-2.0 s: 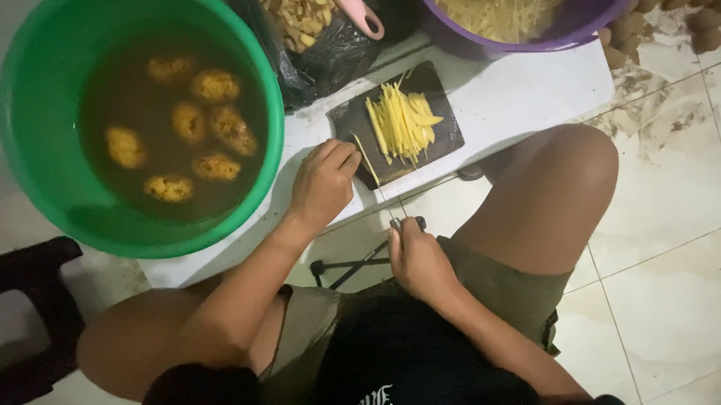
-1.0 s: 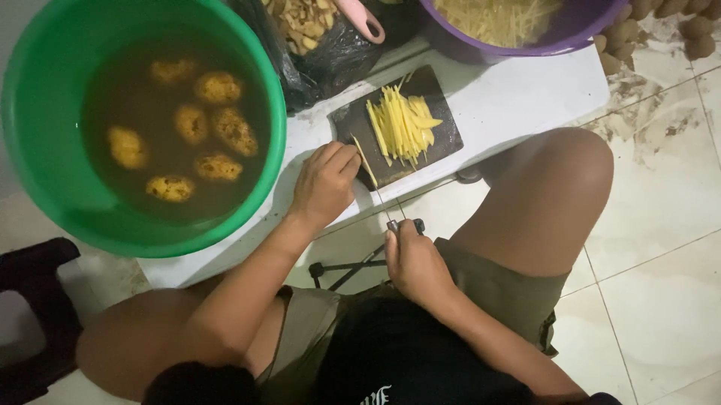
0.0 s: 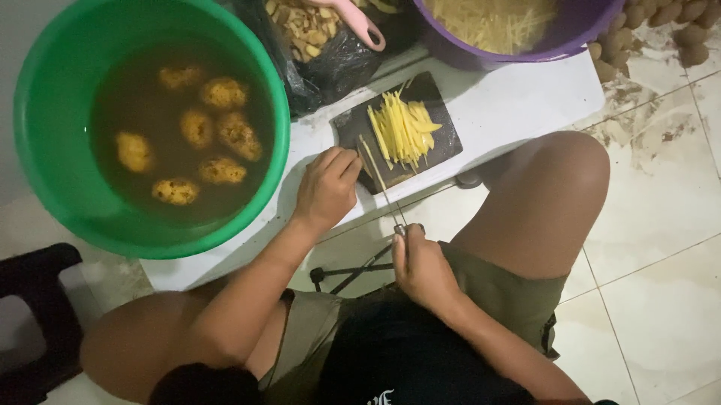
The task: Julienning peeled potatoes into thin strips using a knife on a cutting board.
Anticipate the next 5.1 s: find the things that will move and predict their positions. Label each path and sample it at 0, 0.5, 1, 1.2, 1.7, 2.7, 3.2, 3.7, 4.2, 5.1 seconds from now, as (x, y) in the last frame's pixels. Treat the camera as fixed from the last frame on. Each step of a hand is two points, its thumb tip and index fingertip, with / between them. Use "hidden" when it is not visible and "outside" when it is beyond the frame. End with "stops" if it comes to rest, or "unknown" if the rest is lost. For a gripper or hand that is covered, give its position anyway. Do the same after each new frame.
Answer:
kitchen knife: (386, 198) (380, 197) (388, 204) (395, 194) (380, 198) (380, 198) (385, 204) (409, 176) (403, 173) (408, 177)
left hand: (350, 167)/(360, 164) (349, 169)/(359, 166) (350, 170)/(360, 165) (348, 167)/(360, 164) (348, 171)/(357, 168) (349, 170)/(358, 165) (351, 167)/(358, 163) (356, 161)/(356, 153) (397, 195)/(386, 162) (385, 144)/(381, 125)
right hand: (398, 241)/(401, 245) (394, 239)/(398, 245) (401, 245)/(406, 251) (407, 240)/(410, 244) (394, 243)/(397, 246) (393, 241)/(397, 247) (398, 247)/(404, 252) (417, 218)/(427, 212) (412, 220)/(427, 205) (423, 225)/(425, 215)

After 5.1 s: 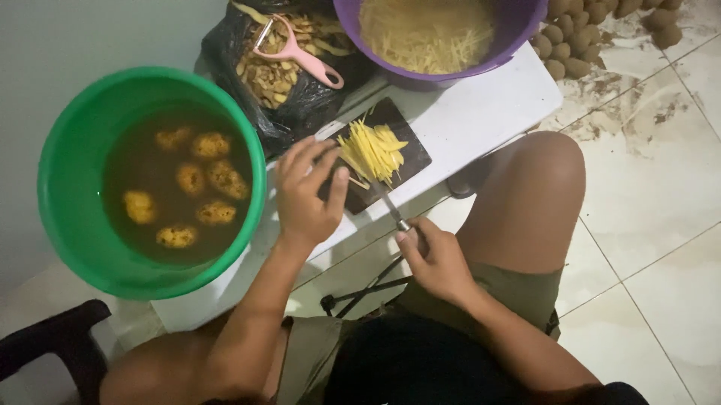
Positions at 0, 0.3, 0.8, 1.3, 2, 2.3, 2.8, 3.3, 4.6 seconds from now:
kitchen knife: (382, 195) (423, 171) (432, 171) (376, 209) (377, 194) (377, 192) (378, 193) (387, 182) (407, 170)
left hand: (345, 168)/(342, 152) (376, 159)/(378, 149) (391, 157)/(395, 148) (321, 192)/(327, 188) (328, 193)/(339, 196) (329, 196)/(340, 193) (332, 179)/(337, 174) (359, 179)/(358, 168) (376, 147)/(359, 132)
right hand: (401, 238)/(404, 227) (432, 219)/(415, 224) (440, 220)/(425, 225) (400, 237)/(399, 239) (401, 225)/(405, 219) (402, 223)/(405, 217) (400, 228)/(400, 226) (409, 221)/(397, 228) (429, 213)/(405, 219)

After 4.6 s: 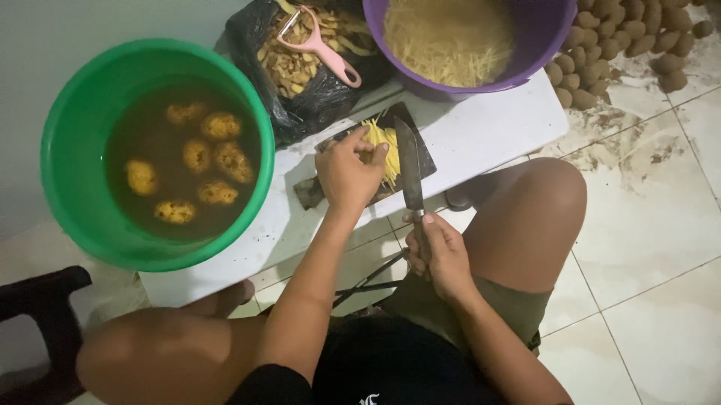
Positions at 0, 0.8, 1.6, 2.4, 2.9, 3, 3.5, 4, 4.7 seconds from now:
kitchen knife: (411, 174) (411, 174) (367, 209) (362, 205) stops
tapered potato slice: hidden (373, 140) (346, 175) stops
left hand: (383, 148)/(368, 131) (378, 146)/(382, 134) (336, 194)/(338, 187) (341, 183)/(343, 182) stops
right hand: (427, 219)/(403, 222) (427, 217)/(403, 220) (382, 245)/(383, 239) (374, 242)/(377, 236) (376, 243)/(380, 235) stops

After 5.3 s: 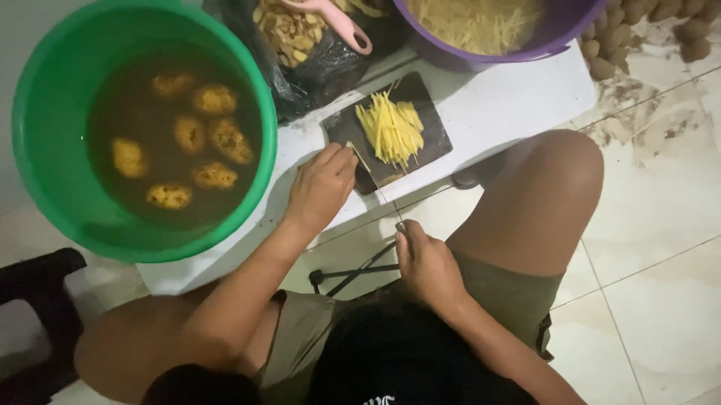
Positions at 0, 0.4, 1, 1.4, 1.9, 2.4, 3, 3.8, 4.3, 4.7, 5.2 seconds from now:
left hand: (351, 168)/(352, 160) (351, 167)/(353, 159) (351, 166)/(352, 159) (351, 168)/(353, 162) (351, 166)/(352, 160) (352, 167)/(351, 162) (350, 166)/(350, 161) (347, 169)/(348, 163) (347, 169)/(348, 162) (345, 167)/(346, 162) (373, 187)/(369, 156)
right hand: (400, 239)/(402, 232) (400, 225)/(405, 218) (394, 230)/(396, 221) (391, 228)/(394, 221) (399, 225)/(402, 215) (393, 231)/(393, 221) (397, 231)/(397, 224) (394, 231)/(391, 222) (390, 230)/(393, 220) (410, 240)/(410, 228) (402, 236)/(408, 218)

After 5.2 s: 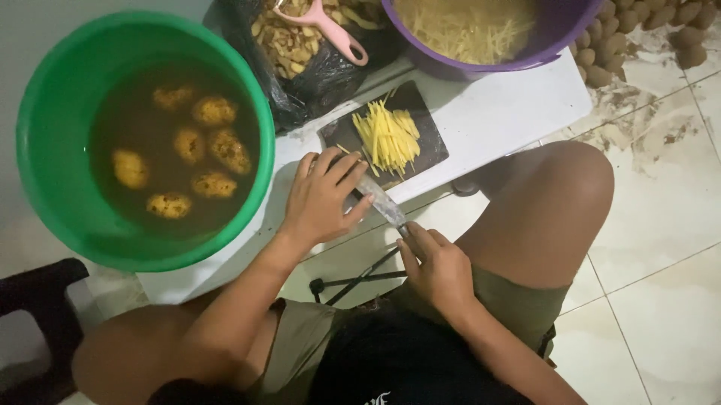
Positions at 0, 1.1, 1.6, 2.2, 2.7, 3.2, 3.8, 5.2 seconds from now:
kitchen knife: (383, 202) (461, 164) (462, 161) (367, 200) (384, 188) (383, 191) (370, 193) (367, 195)
short potato slice: hidden hidden (389, 124) (333, 175) (339, 162) stops
left hand: (370, 195)/(365, 165) (406, 127)/(401, 121) (408, 123)/(411, 121) (323, 170)/(338, 163) (340, 160)/(342, 148) (344, 171)/(341, 165) (338, 171)/(339, 169) (338, 167)/(339, 165)
right hand: (400, 244)/(406, 225) (488, 222)/(462, 212) (490, 219)/(463, 210) (396, 231)/(393, 227) (409, 223)/(408, 218) (406, 228)/(403, 222) (392, 225)/(390, 220) (385, 229)/(386, 224)

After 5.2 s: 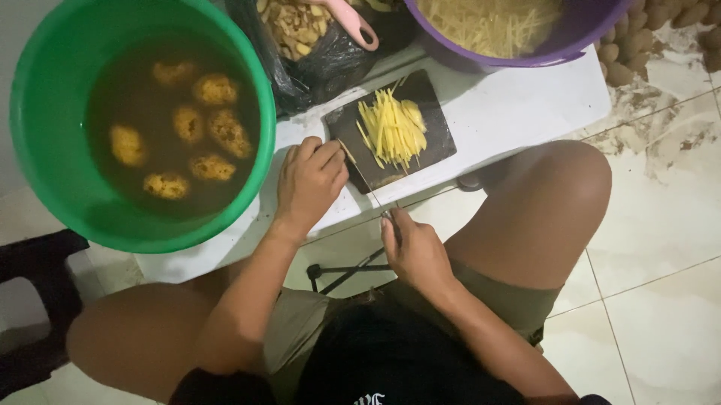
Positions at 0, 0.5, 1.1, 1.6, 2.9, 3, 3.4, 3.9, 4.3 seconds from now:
kitchen knife: (370, 189) (373, 192) (373, 190) (367, 188) (390, 174) (388, 179) (368, 191) (387, 192) (445, 166)
left hand: (342, 158)/(343, 156) (343, 158)/(345, 155) (337, 160)/(340, 160) (337, 162)/(339, 160) (350, 163)/(351, 152) (343, 164)/(344, 160) (326, 177)/(317, 130) (325, 192)/(322, 154) (368, 185)/(363, 159)
right hand: (386, 225)/(388, 219) (390, 236)/(395, 232) (389, 225)/(391, 223) (384, 225)/(387, 225) (400, 221)/(405, 210) (404, 222)/(405, 213) (402, 228)/(396, 227) (413, 226)/(408, 223) (463, 212)/(452, 205)

